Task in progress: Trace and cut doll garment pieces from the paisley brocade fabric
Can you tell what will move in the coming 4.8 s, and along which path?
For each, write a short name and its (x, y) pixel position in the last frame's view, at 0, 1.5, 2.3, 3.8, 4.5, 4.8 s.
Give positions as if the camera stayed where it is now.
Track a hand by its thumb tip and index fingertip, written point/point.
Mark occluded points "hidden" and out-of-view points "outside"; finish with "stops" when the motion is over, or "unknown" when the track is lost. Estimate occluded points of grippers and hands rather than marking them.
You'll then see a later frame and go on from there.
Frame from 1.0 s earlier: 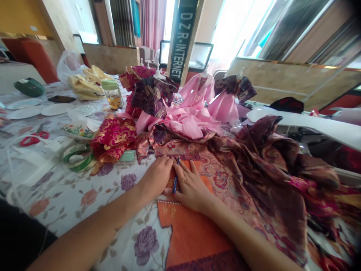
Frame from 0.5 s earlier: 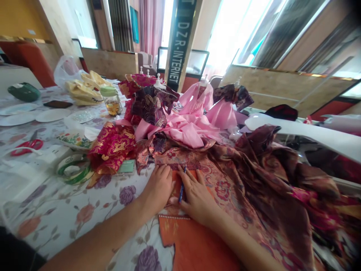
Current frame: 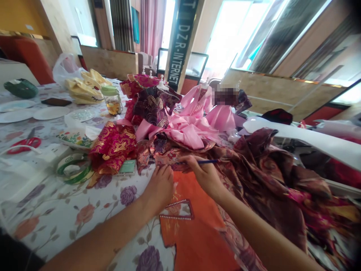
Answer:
blue pen: (202, 162) (176, 148) (178, 151) (188, 153) stops
left hand: (174, 182)/(174, 172) (174, 181)/(175, 173) (173, 181)/(170, 169) (173, 181)/(169, 169) (176, 182)/(174, 171) (184, 187)/(174, 172)
right hand: (184, 158)/(180, 164) (163, 156)/(166, 159) (162, 156)/(166, 159) (171, 155)/(174, 160) stops

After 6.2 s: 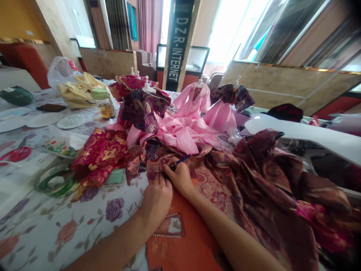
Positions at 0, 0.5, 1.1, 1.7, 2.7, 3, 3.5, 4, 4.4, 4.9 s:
blue pen: (180, 161) (178, 161) (183, 160) (187, 159) (190, 162) (190, 161) (190, 163) (190, 164) (201, 163) (192, 174)
left hand: (164, 185)/(166, 179) (163, 185)/(165, 178) (164, 186)/(166, 177) (167, 185)/(166, 179) (173, 187)/(171, 182) (171, 187)/(174, 182) (169, 188)/(175, 180) (169, 189)/(175, 180) (174, 188)/(176, 180) (174, 190)/(176, 183)
right hand: (165, 165)/(167, 169) (164, 165)/(166, 170) (169, 164)/(170, 169) (172, 163)/(173, 168) (172, 166)/(175, 169) (172, 165)/(175, 169) (174, 165)/(177, 170) (176, 165)/(178, 170) (183, 161)/(184, 167) (179, 166)/(175, 169)

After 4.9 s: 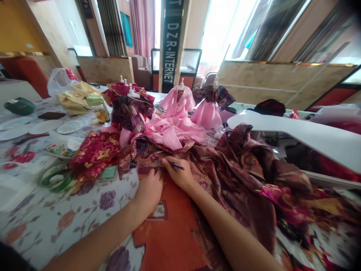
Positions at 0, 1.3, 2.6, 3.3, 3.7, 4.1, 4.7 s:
blue pen: (175, 166) (177, 163) (181, 158) (183, 157) (185, 158) stops
left hand: (161, 181)/(163, 175) (163, 182)/(166, 173) (164, 181)/(168, 174) (163, 181)/(168, 174) (164, 180)/(170, 170) (170, 178)/(171, 175) (168, 180)/(172, 174)
right hand: (164, 160)/(161, 163) (166, 159)/(162, 158) (168, 158)/(170, 163) (172, 158)/(173, 163) stops

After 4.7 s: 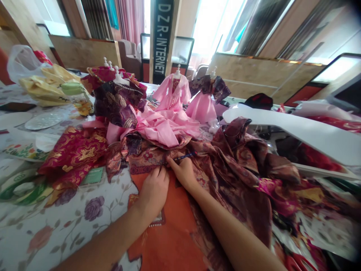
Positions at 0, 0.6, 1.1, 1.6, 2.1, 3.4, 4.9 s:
blue pen: (182, 157) (183, 158) (184, 158) (189, 157) (190, 157) (192, 156) (193, 161)
left hand: (163, 180)/(167, 172) (163, 179)/(167, 171) (163, 179)/(169, 170) (163, 179)/(168, 170) (163, 179)/(169, 172) (163, 179)/(168, 172) (170, 177)/(174, 168)
right hand: (169, 157)/(171, 162) (170, 157)/(172, 163) (172, 156)/(174, 162) (173, 156)/(175, 163) (174, 156)/(175, 163) (177, 156)/(179, 162) (179, 155)/(175, 157)

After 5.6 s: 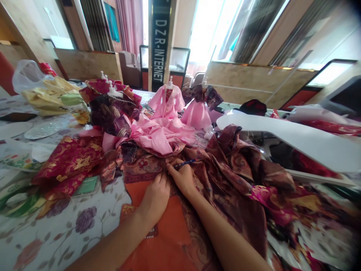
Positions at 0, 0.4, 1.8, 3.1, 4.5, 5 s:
blue pen: (184, 163) (182, 163) (189, 164) (192, 165) (194, 176) (192, 176)
left hand: (164, 185)/(170, 175) (164, 184)/(169, 176) (164, 185)/(169, 178) (172, 186)/(172, 174) (173, 187)/(173, 174) (177, 191)/(173, 172)
right hand: (168, 163)/(170, 170) (168, 164)/(170, 169) (174, 163)/(174, 169) (177, 163)/(178, 170) (179, 168)/(179, 173) (178, 168)/(178, 174)

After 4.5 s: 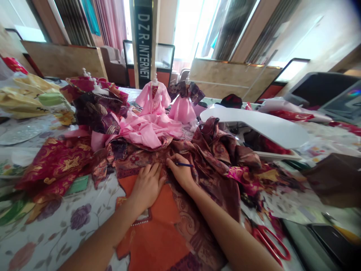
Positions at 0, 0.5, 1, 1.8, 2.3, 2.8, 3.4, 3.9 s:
blue pen: (182, 164) (181, 165) (181, 166) (185, 166) (187, 166) (186, 171) (187, 174) (185, 176)
left hand: (164, 176)/(163, 165) (168, 180)/(163, 164) (169, 182)/(163, 163) (171, 183)/(163, 163) stops
right hand: (169, 158)/(169, 163) (167, 159)/(169, 164) (168, 161)/(170, 166) (169, 163)/(172, 168) (169, 164)/(172, 168) (169, 164)/(172, 169) (168, 167)/(171, 172) (168, 168)/(171, 174)

